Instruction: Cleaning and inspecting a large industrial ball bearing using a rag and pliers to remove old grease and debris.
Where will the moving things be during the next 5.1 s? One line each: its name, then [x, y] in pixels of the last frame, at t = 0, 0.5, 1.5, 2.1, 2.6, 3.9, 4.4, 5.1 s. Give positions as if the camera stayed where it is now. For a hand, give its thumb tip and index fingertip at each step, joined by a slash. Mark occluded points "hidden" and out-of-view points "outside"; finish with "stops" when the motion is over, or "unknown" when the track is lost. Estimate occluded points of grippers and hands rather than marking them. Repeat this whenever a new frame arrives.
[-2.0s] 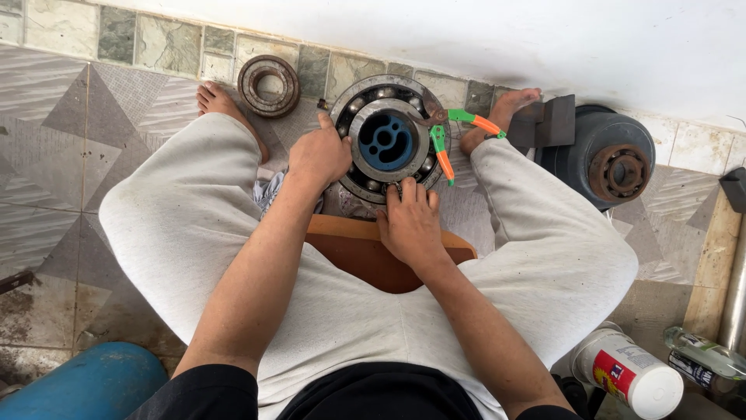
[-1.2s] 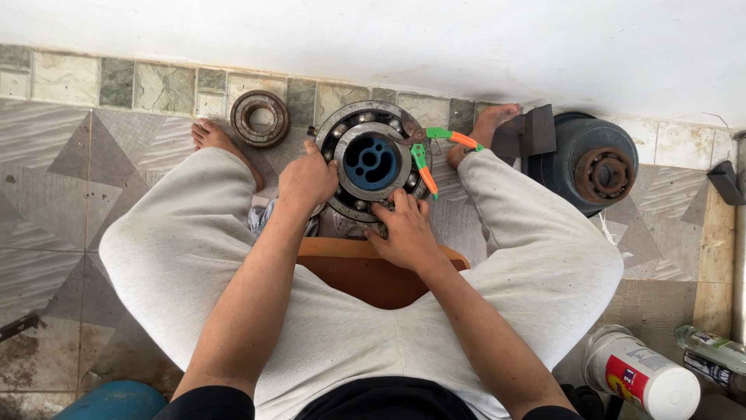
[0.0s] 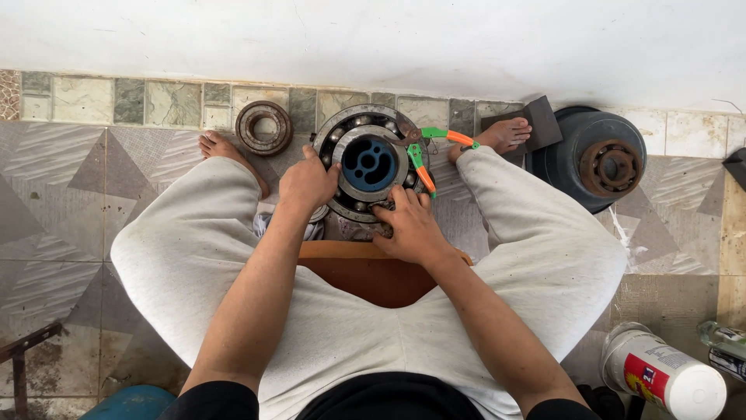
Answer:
greasy gray rag: [352, 230] [352, 230] [352, 230] [361, 229] [425, 196] [421, 192] [420, 209] [370, 231]
left hand: [335, 166]/[305, 150] [336, 165]/[306, 149] [338, 165]/[305, 150] [333, 160]/[306, 149] [412, 213]/[404, 194] [416, 224]/[416, 213] [384, 207]/[384, 187] [343, 178]/[308, 143]
right hand: [376, 235]/[377, 215] [376, 237]/[379, 211] [376, 238]/[375, 211] [377, 237]/[377, 204] [467, 184]/[436, 141] [438, 204]/[436, 141] [424, 193]/[424, 145] [379, 237]/[378, 204]

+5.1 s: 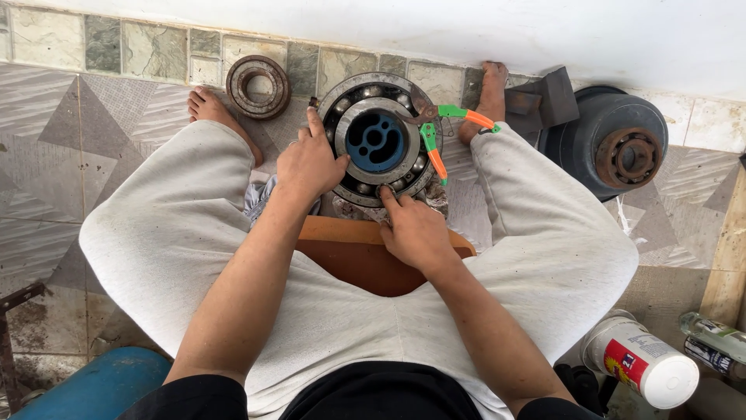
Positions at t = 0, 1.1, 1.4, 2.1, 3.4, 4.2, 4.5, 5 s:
right hand: [383, 225]/[383, 188] [386, 218]/[378, 193] [383, 217]/[382, 193] [378, 215]/[376, 192] [402, 211]/[394, 193] [399, 212]/[390, 192] [422, 198]/[418, 175] [403, 212]/[394, 190]

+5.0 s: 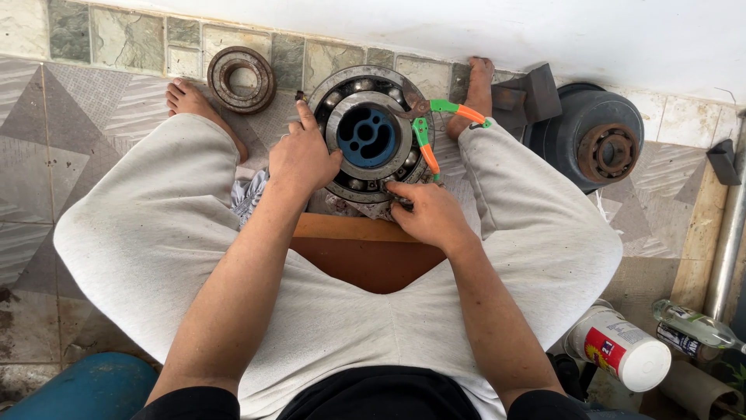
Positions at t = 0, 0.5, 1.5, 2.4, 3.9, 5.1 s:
greasy gray rag: [365, 209] [357, 208] [351, 208] [365, 210] [401, 179] [388, 199]
left hand: [338, 152]/[298, 106] [339, 152]/[300, 106] [339, 152]/[301, 105] [338, 150]/[300, 105] [412, 221]/[405, 159] [363, 207]/[383, 174]
right hand: [397, 206]/[387, 185] [380, 219]/[374, 186] [370, 222]/[378, 190] [353, 224]/[371, 182] [398, 186]/[391, 170] unknown

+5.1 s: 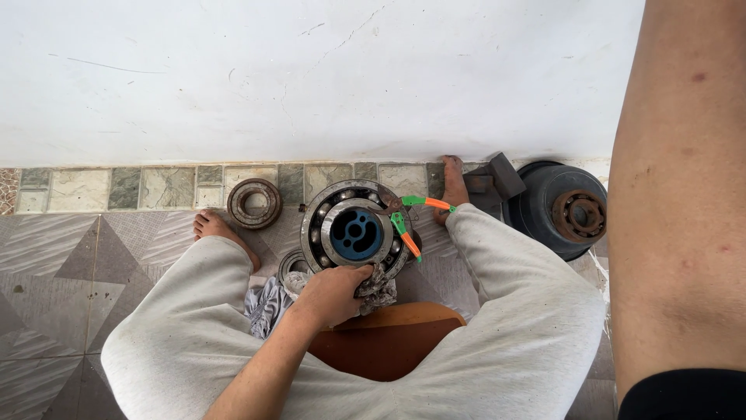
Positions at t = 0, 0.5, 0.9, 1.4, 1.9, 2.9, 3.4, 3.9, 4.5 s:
greasy gray rag: [378, 287] [378, 290] [376, 287] [372, 286] [365, 269] [331, 267] [335, 271] [350, 275] [303, 272]
left hand: [356, 297]/[371, 266] [357, 298]/[373, 266] [357, 294]/[370, 263] [357, 289]/[363, 252] [376, 268]/[353, 230] [330, 234]/[283, 213] [332, 231]/[295, 219] [340, 251]/[295, 242] [309, 227]/[281, 223]

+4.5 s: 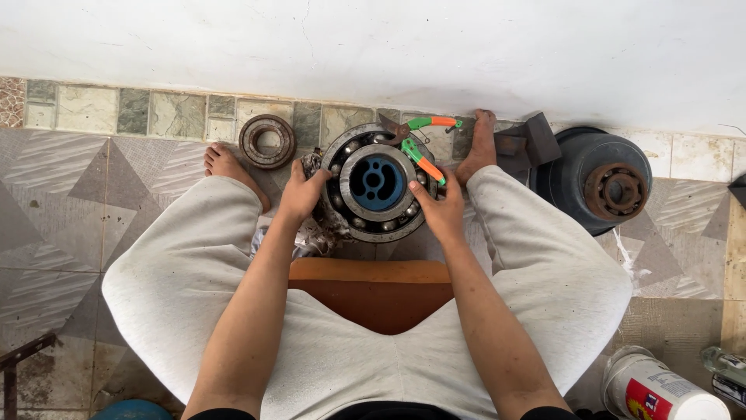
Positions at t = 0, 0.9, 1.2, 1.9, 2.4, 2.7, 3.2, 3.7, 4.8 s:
large steel ball bearing with blue core: [377, 182] [378, 189] [399, 211] [436, 272] [404, 232] [382, 199] [373, 180] [370, 201] [370, 201]
greasy gray rag: [317, 216] [316, 190] [332, 210] [344, 223] [323, 217] [314, 221] [319, 233] [321, 251] [342, 257]
green and orange pliers: [415, 134] [415, 134] [415, 134] [416, 152] [463, 147] [478, 211] [444, 175] [445, 206] [415, 238]
left hand: [326, 169]/[296, 161] [342, 175]/[304, 174] [364, 193]/[322, 185] [415, 273]/[356, 224] [376, 231]/[324, 202] [356, 198]/[309, 182] [345, 186]/[301, 182] [326, 218]/[311, 181] [344, 245]/[345, 214]
right hand: [413, 181]/[440, 165] [410, 147]/[418, 144] [441, 139]/[442, 141] [421, 176]/[433, 150] [473, 163]/[472, 138] [470, 206]/[478, 193] [425, 173]/[435, 171] [506, 234]/[515, 176] [415, 254]/[420, 243]

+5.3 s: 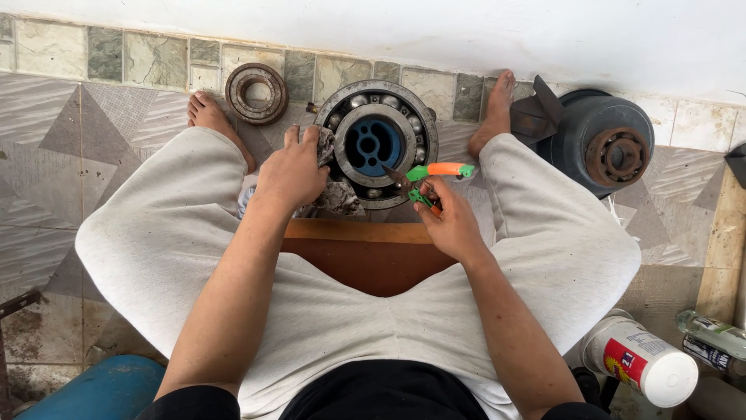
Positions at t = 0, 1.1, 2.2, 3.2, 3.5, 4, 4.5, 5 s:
greasy gray rag: [330, 187] [335, 185] [384, 201] [350, 206] stops
green and orange pliers: [420, 182] [411, 187] [436, 182] [424, 182] [421, 179] [417, 178] [422, 187] [425, 187]
left hand: [324, 169]/[312, 134] [327, 173]/[316, 142] [388, 181]/[391, 166] [349, 194]/[345, 180] stops

